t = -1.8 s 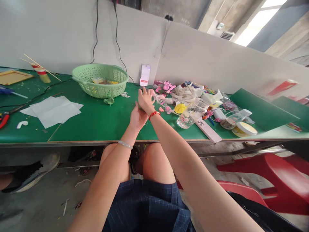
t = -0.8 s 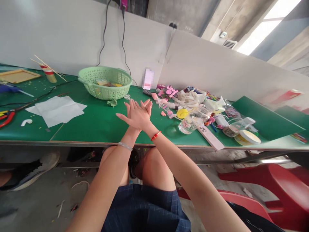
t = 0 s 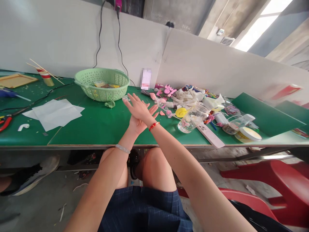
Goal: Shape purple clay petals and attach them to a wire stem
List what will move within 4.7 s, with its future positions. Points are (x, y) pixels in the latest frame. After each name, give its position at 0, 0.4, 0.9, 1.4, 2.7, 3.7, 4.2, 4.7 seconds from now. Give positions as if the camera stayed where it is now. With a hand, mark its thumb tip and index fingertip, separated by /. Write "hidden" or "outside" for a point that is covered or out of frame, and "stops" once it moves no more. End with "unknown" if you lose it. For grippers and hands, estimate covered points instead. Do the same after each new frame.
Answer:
left hand: (139, 106)/(148, 102) (136, 103)/(149, 100) (127, 103)/(140, 94) (128, 100)/(143, 92) (124, 105)/(136, 97) (125, 100)/(141, 91) (127, 104)/(141, 94) (137, 100)/(142, 91)
right hand: (123, 99)/(127, 95) (135, 93)/(137, 91) (107, 118)/(118, 102) (133, 97)/(141, 88) (118, 113)/(131, 103) (131, 92)/(137, 88) (114, 117)/(119, 107) (134, 97)/(132, 90)

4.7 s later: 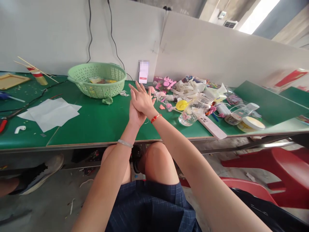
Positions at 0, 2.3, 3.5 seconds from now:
left hand: (135, 95)/(140, 85) (137, 95)/(143, 89) (133, 100)/(147, 91)
right hand: (131, 92)/(129, 85) (111, 101)/(119, 90) (119, 101)/(125, 90)

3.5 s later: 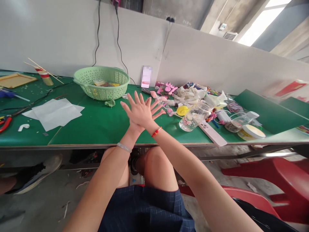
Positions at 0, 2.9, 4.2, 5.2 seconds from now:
green clay piece: hidden hidden (157, 114) (149, 109)
left hand: (136, 103)/(149, 96) (130, 103)/(142, 96) (125, 98)/(137, 98) (153, 108)/(153, 106)
right hand: (122, 104)/(129, 93) (134, 112)/(129, 109) (164, 102)/(159, 112) (153, 101)/(148, 102)

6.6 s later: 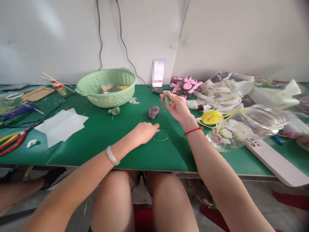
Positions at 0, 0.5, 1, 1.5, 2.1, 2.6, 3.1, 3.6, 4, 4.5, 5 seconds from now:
green clay piece: (167, 99) (169, 99) (168, 99) (166, 100) (166, 99) (163, 104) (161, 110) (165, 108) stops
thin wire loop: (161, 135) (161, 135) (161, 135) (157, 136) (159, 120) (153, 110) (150, 114) (154, 111) (155, 112) (155, 112) (152, 108)
left hand: (157, 131)/(154, 132) (160, 132)/(156, 133) (157, 132)/(149, 130) (148, 132)/(149, 134) (159, 124)/(153, 130) (151, 107)/(152, 112) (148, 108)/(150, 107) (152, 105)/(155, 107) (152, 106)/(154, 111) (152, 107)/(153, 113) (151, 102)/(153, 106)
right hand: (166, 90)/(169, 92) (169, 92)/(166, 94) (167, 91)/(167, 97) (165, 91)/(166, 101) (165, 91)/(166, 101) (160, 99)/(160, 102) (153, 104)/(154, 106) (152, 103)/(155, 109) (153, 103)/(155, 109) (152, 103)/(155, 109) (156, 107)/(157, 108)

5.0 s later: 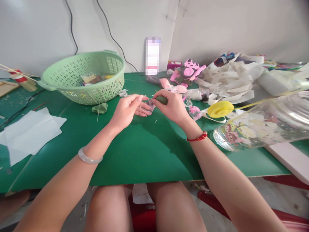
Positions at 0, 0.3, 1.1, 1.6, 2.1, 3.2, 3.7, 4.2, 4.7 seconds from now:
green clay piece: (162, 100) (163, 99) (165, 97) (163, 100) (165, 98) (164, 99) (165, 98) (166, 96) (169, 91)
thin wire loop: (148, 103) (149, 103) (149, 100) (148, 102) (149, 100) (145, 102) (146, 104) (148, 101) (144, 98)
left hand: (145, 95)/(148, 101) (147, 94)/(148, 103) (145, 90)/(144, 103) (146, 93)/(143, 105) (146, 90)/(143, 103) (141, 98)/(142, 107) (141, 101)/(141, 110) (144, 93)/(145, 104) (140, 93)/(141, 98)
right hand: (152, 101)/(154, 102) (152, 97)/(154, 100) (150, 94)/(155, 100) (152, 101)/(156, 104) (149, 96)/(157, 101) (148, 96)/(155, 104) (150, 94)/(156, 104) (152, 91)/(158, 102) (170, 76)/(166, 82)

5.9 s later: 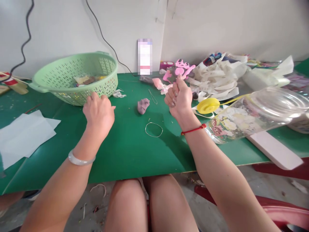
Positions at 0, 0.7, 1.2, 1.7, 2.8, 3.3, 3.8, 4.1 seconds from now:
green clay piece: hidden (172, 93) hidden hidden hidden (168, 93) (168, 100) (163, 101)
irregular green clay lump: hidden (115, 96) (137, 103) (135, 100) (130, 103) (120, 95) (120, 103) hidden
left hand: (122, 103)/(111, 103) (125, 99)/(117, 99) (152, 107)/(143, 102) (146, 102)/(142, 96) (145, 98)/(141, 108) (133, 87)/(133, 97) (129, 101)/(124, 98) (143, 108)/(132, 84)
right hand: (179, 67)/(171, 89) (171, 68)/(163, 93) (136, 92)/(149, 109) (137, 89)/(147, 105) (135, 94)/(138, 99) (165, 75)/(163, 79) (168, 74)/(171, 94) (169, 71)/(161, 92)

